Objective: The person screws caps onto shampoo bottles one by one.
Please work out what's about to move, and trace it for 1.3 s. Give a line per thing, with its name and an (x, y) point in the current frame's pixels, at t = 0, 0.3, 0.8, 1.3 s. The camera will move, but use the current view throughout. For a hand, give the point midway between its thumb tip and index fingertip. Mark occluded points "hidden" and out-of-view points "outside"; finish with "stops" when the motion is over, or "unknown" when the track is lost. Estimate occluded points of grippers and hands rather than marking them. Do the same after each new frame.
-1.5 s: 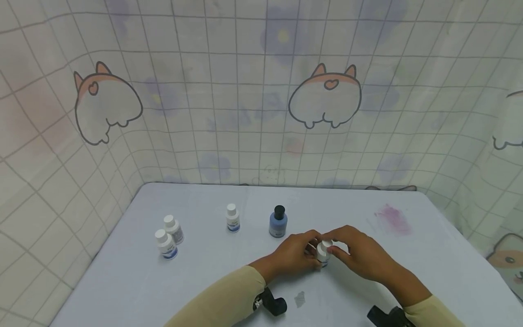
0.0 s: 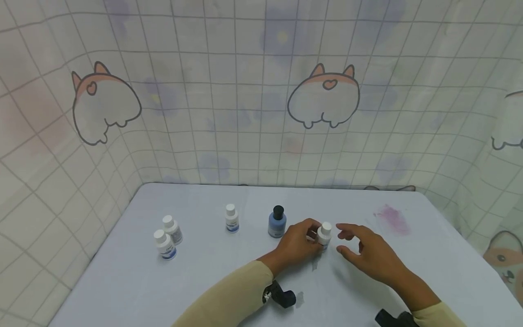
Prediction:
small white bottle with white cap: (324, 235) (325, 232) (329, 227) (329, 226)

